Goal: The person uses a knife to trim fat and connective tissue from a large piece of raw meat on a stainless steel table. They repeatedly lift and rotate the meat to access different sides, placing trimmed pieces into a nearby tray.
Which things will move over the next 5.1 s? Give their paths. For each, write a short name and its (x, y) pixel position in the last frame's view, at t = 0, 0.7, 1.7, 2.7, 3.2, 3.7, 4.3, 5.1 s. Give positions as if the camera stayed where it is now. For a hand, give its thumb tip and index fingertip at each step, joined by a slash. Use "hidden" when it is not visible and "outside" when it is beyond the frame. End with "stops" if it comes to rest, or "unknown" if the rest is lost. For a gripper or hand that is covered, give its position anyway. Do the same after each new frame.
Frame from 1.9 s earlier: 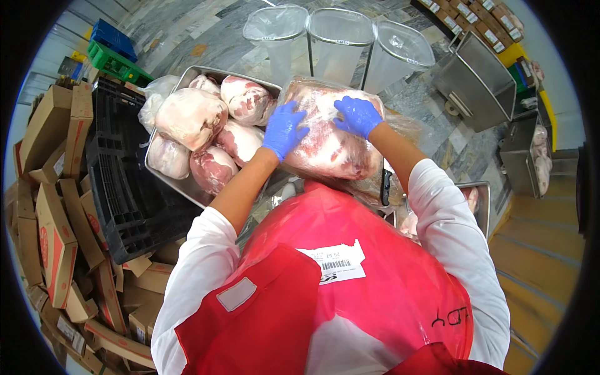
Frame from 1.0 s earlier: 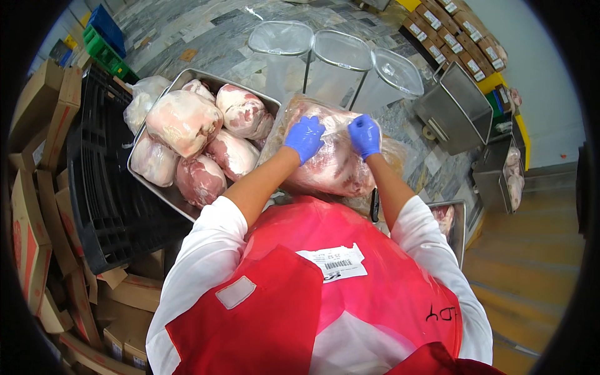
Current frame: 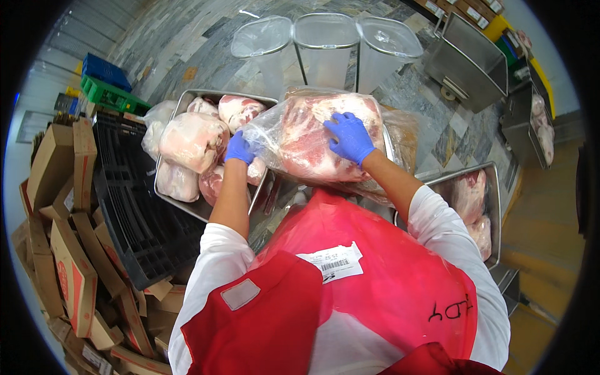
clear plastic meat wrap: (286, 133) (289, 147) (303, 152) (311, 157) (318, 162) (322, 149) stops
left hand: (246, 128)/(253, 125) (253, 168)/(250, 168) (289, 182)/(289, 189) (286, 194)/(286, 199) (283, 192)/(286, 197) (293, 175)/(298, 173) (286, 171)/(292, 167) (292, 169)/(298, 164)
right hand: (332, 143)/(328, 125) (357, 181)/(353, 150) (365, 172)/(373, 143) (402, 231)/(407, 234) (349, 202)/(351, 210) (377, 165)/(384, 162) (385, 154)/(388, 156) (373, 112)/(377, 111)

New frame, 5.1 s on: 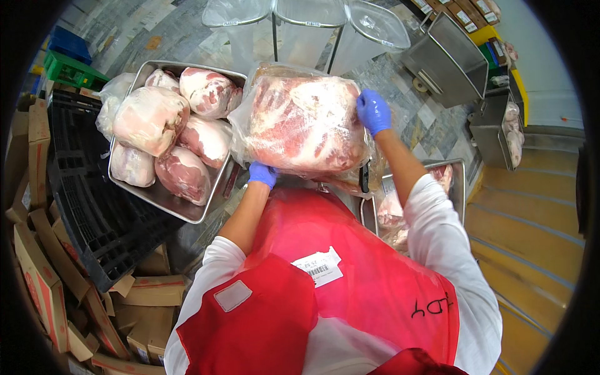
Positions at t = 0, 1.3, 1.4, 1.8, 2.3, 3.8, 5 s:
large raw pork leg: (306, 123) (308, 122) (308, 122) (308, 122) (306, 124) (291, 144) (321, 101)
clear plastic meat wrap: (296, 129) (298, 131) (299, 131) (300, 131) (298, 133) (298, 142) (242, 161)
left hand: (259, 151)/(265, 145) (288, 170)/(292, 174) (290, 169)/(293, 174) (290, 168)/(293, 173) (291, 168)/(294, 170) (250, 162)/(256, 157) (175, 179)/(177, 184)
right hand: (356, 102)/(360, 102) (368, 143)/(371, 142) (364, 144)/(363, 139) (368, 149)/(368, 142) (363, 122)/(366, 120) (357, 153)/(364, 153) (371, 93)/(360, 96)

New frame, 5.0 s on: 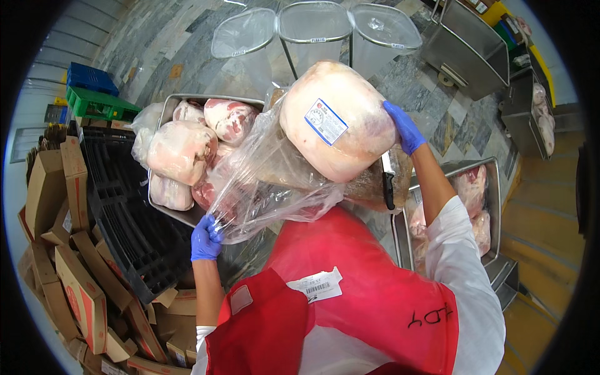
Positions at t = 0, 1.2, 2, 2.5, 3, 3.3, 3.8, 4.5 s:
large raw pork leg: (336, 120) (341, 141) (342, 135) (342, 135) (343, 139) (344, 143) (338, 142) (313, 142)
clear plastic meat wrap: (267, 187) (279, 154) (280, 142) (302, 154) (312, 147) (297, 147) (288, 151) (259, 129)
white and blue product label: (325, 122) (258, 122) (269, 130) (288, 123) (305, 118) hidden hidden hidden
left hand: (207, 209)/(209, 214) (255, 129)/(252, 126) (274, 153)/(276, 138) (301, 151)/(298, 115) (305, 123)/(303, 109) (304, 124)/(300, 123) (288, 131)/(299, 132) (253, 114)/(261, 115)
right hand: (383, 105)/(374, 109) (366, 170)/(383, 147) (273, 159)/(268, 145) (301, 123)/(292, 127) (326, 127)/(324, 128) (373, 161)/(388, 154) (372, 160)/(378, 153) (337, 155)/(355, 143)

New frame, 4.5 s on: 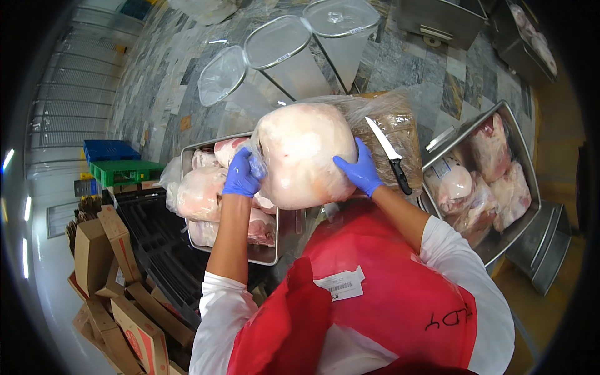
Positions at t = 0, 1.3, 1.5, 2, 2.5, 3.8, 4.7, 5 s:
large raw pork leg: (306, 155) (321, 152) (327, 153) (316, 158) (328, 149) (358, 137) (345, 149) (348, 147)
clear plastic meat wrap: (259, 157) (284, 163) (287, 158) (263, 185) (292, 192) (293, 153) (273, 178) (276, 185)
left hand: (249, 147)/(256, 145) (285, 163)/(291, 163) (283, 152)/(287, 154) (245, 174)/(249, 171) (291, 200)/(292, 203) (252, 171)/(263, 163) (199, 217)/(202, 208) (214, 227)/(219, 218)
right hand: (337, 157)/(354, 139) (341, 158)/(357, 137) (346, 161)/(363, 140) (345, 165)/(357, 146) (354, 157)/(364, 141) (375, 142)/(364, 137) (346, 115)/(343, 109) (329, 102)/(323, 97)

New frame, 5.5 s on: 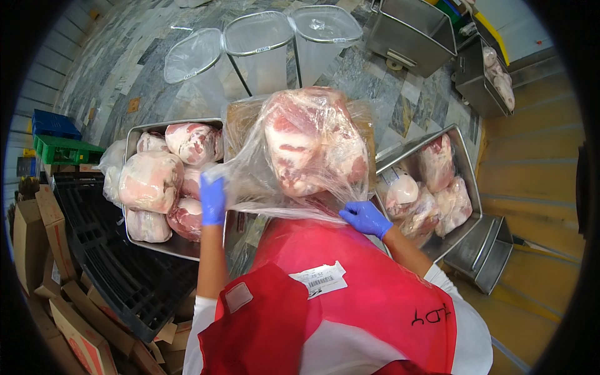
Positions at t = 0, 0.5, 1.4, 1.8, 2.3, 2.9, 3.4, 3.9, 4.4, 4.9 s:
large raw pork leg: (314, 142) (314, 143) (310, 141) (316, 144) (310, 144) (263, 154) (286, 128) (296, 137) (297, 141) (296, 143)
clear plastic meat wrap: (267, 173) (273, 158) (264, 152) (270, 157) (279, 186) (233, 172) (226, 185) (239, 170) (248, 174) (255, 176)
white and blue product label: hidden (261, 129) (250, 118) (253, 126) (261, 164) hidden hidden (218, 157) (231, 146) (232, 143)
left hand: (217, 178)/(214, 170) (268, 136)/(267, 127) (255, 118)/(256, 114) (259, 127)/(262, 128) (271, 166)/(275, 164) (219, 138)/(222, 141) (173, 208)/(177, 206) (218, 160)/(216, 145) (239, 151)/(240, 150) (246, 140)/(249, 144)
right hand: (342, 212)/(348, 215) (324, 136)/(325, 127) (311, 121)/(303, 105) (309, 97)/(310, 79) (350, 135)/(355, 131) (305, 153)/(296, 157) (333, 106)/(326, 105) (346, 145)/(335, 153) (332, 157)/(345, 142) (331, 156)/(343, 143)

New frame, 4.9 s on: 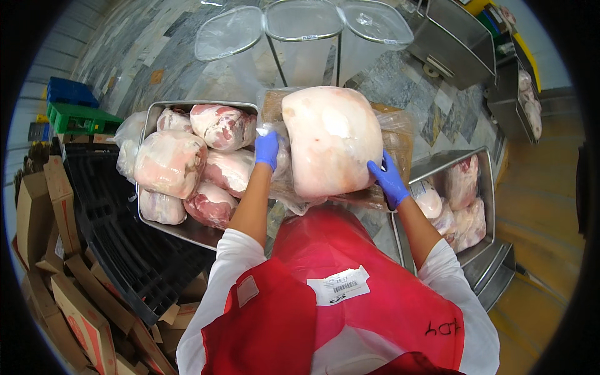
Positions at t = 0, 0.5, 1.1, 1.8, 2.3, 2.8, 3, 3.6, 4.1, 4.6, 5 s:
large raw pork leg: (332, 142) (320, 154) (345, 141) (358, 138) (349, 141) (357, 144) (352, 143) stops
clear plastic meat wrap: (283, 171) (272, 177) (247, 152) (281, 174) (296, 174) (315, 149) (315, 157) (310, 163) (315, 174) (303, 172) (302, 177)
white and blue product label: (262, 133) hidden hidden hidden (250, 169) (297, 150) (303, 151) (260, 145) (295, 154) (262, 150) (290, 149)
left hand: (277, 132)/(280, 136) (268, 155)/(274, 151) (138, 161)/(153, 144) (181, 177)/(185, 168) (257, 175)/(251, 162) (305, 158)/(286, 138) (314, 160)/(307, 147) (271, 144)/(279, 142) (308, 163)/(311, 158) (275, 143)/(286, 145) (304, 159)/(302, 157)
right hand: (368, 163)/(380, 149) (365, 160)/(364, 157) (392, 135)/(378, 135) (373, 205)/(378, 203) (388, 151)/(397, 129) (343, 45)/(338, 34) (375, 127)/(365, 118) (406, 172)/(406, 160) (397, 162)/(396, 161) (408, 160)/(423, 144) (388, 138)/(390, 129)

